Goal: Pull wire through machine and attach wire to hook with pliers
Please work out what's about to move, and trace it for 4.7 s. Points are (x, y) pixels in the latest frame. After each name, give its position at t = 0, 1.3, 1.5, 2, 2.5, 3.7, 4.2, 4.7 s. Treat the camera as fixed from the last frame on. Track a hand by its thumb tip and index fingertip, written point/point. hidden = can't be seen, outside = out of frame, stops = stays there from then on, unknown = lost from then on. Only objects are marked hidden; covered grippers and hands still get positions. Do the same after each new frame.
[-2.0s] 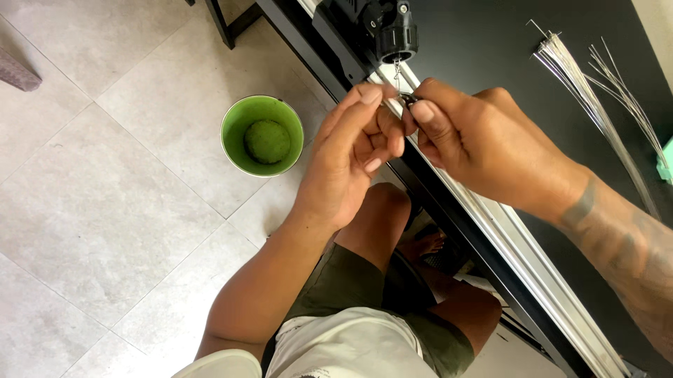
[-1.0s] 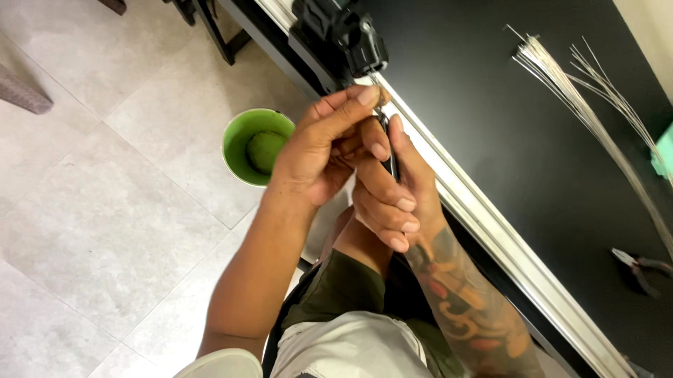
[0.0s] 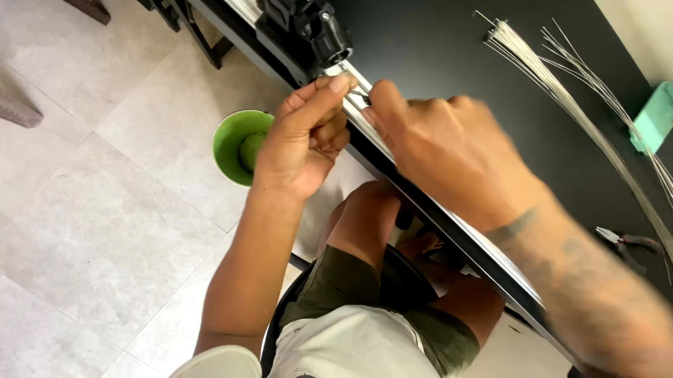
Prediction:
black-handled flush cutters: (364, 100) (586, 272) (618, 200) (548, 182) stops
thin silver wire strands: hidden hidden hidden hidden (540, 38) (615, 69) (536, 69) hidden
left hand: (343, 84)/(354, 86) (279, 143)/(253, 123) (284, 151)/(277, 140) (429, 237)/(437, 225) (512, 226)/(524, 219) (630, 53)/(624, 37) unknown
right hand: (377, 120)/(400, 120) (595, 286)/(560, 231) (637, 230)/(609, 205) (521, 59)/(536, 45) (539, 41)/(548, 49) (600, 61)/(602, 74) outside/(665, 144) (620, 173)/(620, 157)

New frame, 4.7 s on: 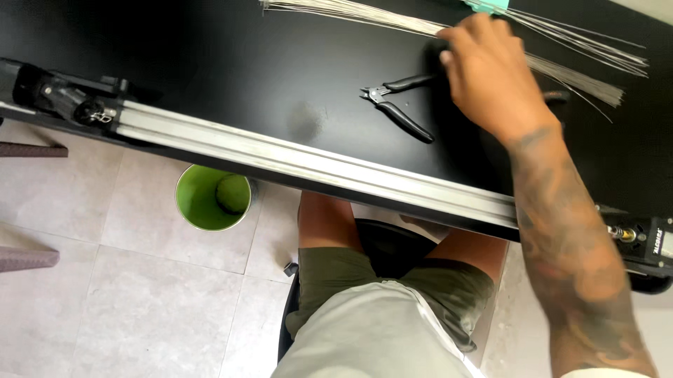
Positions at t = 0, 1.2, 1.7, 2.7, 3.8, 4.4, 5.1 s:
thin silver wire strands: hidden (318, 198) (254, 211) (223, 188) (120, 107) (140, 107) (152, 125)
left hand: (70, 339)/(91, 295) (297, 194)/(307, 196) (248, 205)/(242, 205) (134, 180)/(127, 175) (60, 76)/(85, 113) (97, 82)/(94, 121) (125, 113)/(122, 114)
right hand: (451, 60)/(445, 45) (331, 197)/(336, 201) (247, 214)/(257, 200) (147, 120)/(138, 127) (132, 110)/(113, 88) (134, 90)/(144, 97) (474, 70)/(461, 67)

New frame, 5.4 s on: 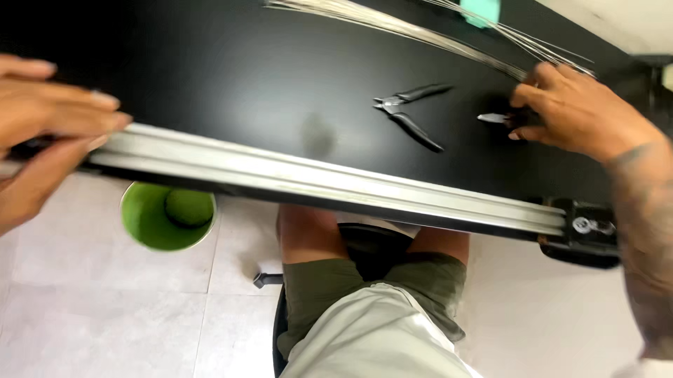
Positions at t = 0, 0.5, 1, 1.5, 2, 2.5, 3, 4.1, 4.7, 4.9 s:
flat-nose pliers with black and red handles: (510, 120) (233, 115) (189, 121) (198, 129) (211, 106) (195, 89) (167, 94) hidden (632, 185) (632, 185)
thin silver wire strands: (185, 155) (197, 170) (183, 160) (186, 156) (192, 131) (162, 132) (155, 131) (463, 163) (597, 219) (604, 223)
left hand: (104, 128)/(119, 123) (110, 119)/(101, 136) (100, 115)/(90, 144) (103, 117)/(87, 135) (107, 140)/(123, 151) (79, 115)/(93, 149) (79, 101)/(94, 146) (438, 152)/(432, 172) (589, 214)/(589, 224) (600, 221)/(598, 228)
right hand: (521, 141)/(519, 105) (257, 128)/(220, 97) (247, 106)/(179, 98) (214, 133)/(222, 117) (215, 133)/(232, 114) (175, 149)/(175, 112) (174, 122)/(183, 119) unknown

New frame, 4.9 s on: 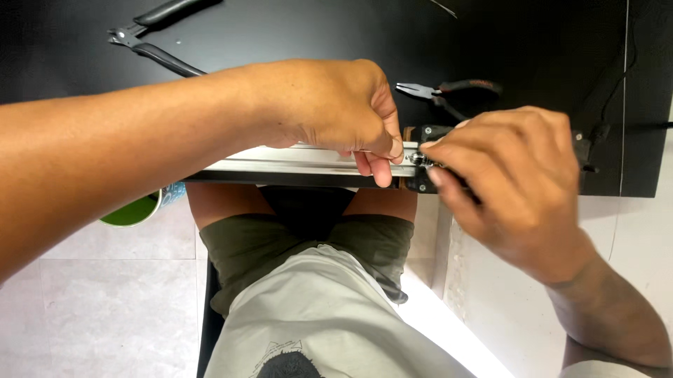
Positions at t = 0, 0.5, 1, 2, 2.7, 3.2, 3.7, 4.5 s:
flat-nose pliers with black and red handles: (447, 94) (447, 94) (447, 94) (447, 94) (447, 94) (466, 51) (398, 205) (399, 199)
thin silver wire strands: (400, 159) (404, 157) (439, 157) (425, 156) stops
left hand: (396, 155)/(391, 167) (401, 160)/(397, 173) (425, 151)/(413, 165) (412, 142)/(401, 151) (410, 150)/(401, 157) (414, 144)/(408, 154) (413, 166)/(409, 153) (415, 168)/(407, 154)
right hand: (436, 154)/(434, 146) (429, 150)/(425, 155) (437, 163)/(440, 175) (424, 146)/(441, 154) (523, 78)/(502, 67) (462, 119)/(469, 81) (398, 208)/(379, 217) (402, 202)/(378, 207)

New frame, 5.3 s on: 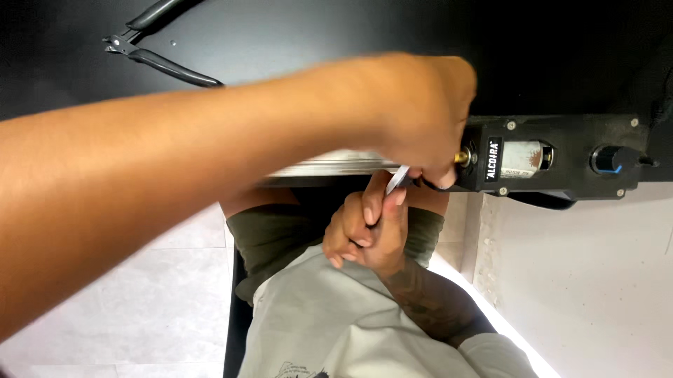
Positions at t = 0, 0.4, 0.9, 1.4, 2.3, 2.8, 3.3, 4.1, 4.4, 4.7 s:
flat-nose pliers with black and red handles: (393, 189) (399, 186) (403, 189) (384, 45) (378, 15) stops
thin silver wire strands: (347, 163) (348, 156) (330, 160) (209, 152) stops
single fine silver wire: hidden hidden hidden hidden hidden outside (623, 169) (440, 224) (499, 262) (447, 235)
left hand: (459, 176)/(438, 189) (440, 196)/(429, 147) (447, 212)/(402, 157) (412, 292)/(417, 274) unknown
right hand: (404, 191)/(371, 212) (412, 185)/(381, 210) (420, 194)/(397, 208) (422, 44)/(430, 48) outside (634, 182)/(623, 170) (574, 331)/(566, 325) (622, 250)/(607, 254) (479, 270)/(480, 265) (447, 238)/(459, 253)

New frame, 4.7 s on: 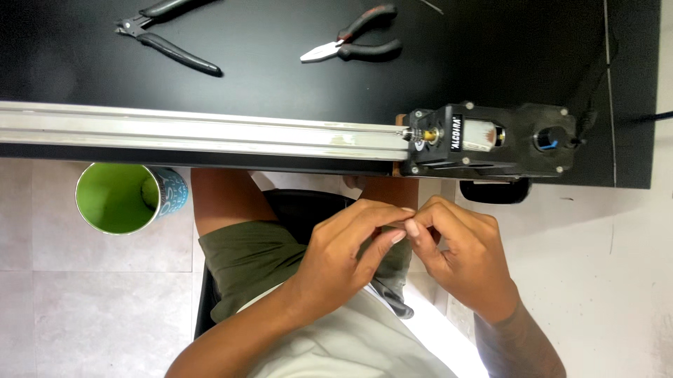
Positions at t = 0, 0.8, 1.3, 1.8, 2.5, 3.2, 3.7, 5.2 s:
single fine silver wire: (410, 216) (383, 139) (383, 137) (384, 136) (374, 138) (375, 140) (373, 138) (390, 133)
left hand: (400, 231)/(411, 209) (363, 144)/(370, 144) (369, 141)/(371, 141) (372, 143)/(374, 142) (390, 143)/(390, 137) (391, 142)/(391, 138) (387, 149)/(387, 144) (386, 140)/(400, 132)
right hand: (411, 220)/(422, 238) (392, 139)/(410, 119) (396, 129)/(394, 119) (397, 128)/(405, 133) (405, 126)/(408, 118) (406, 126)/(410, 133) (402, 121)/(411, 134) (457, 131)/(451, 95)

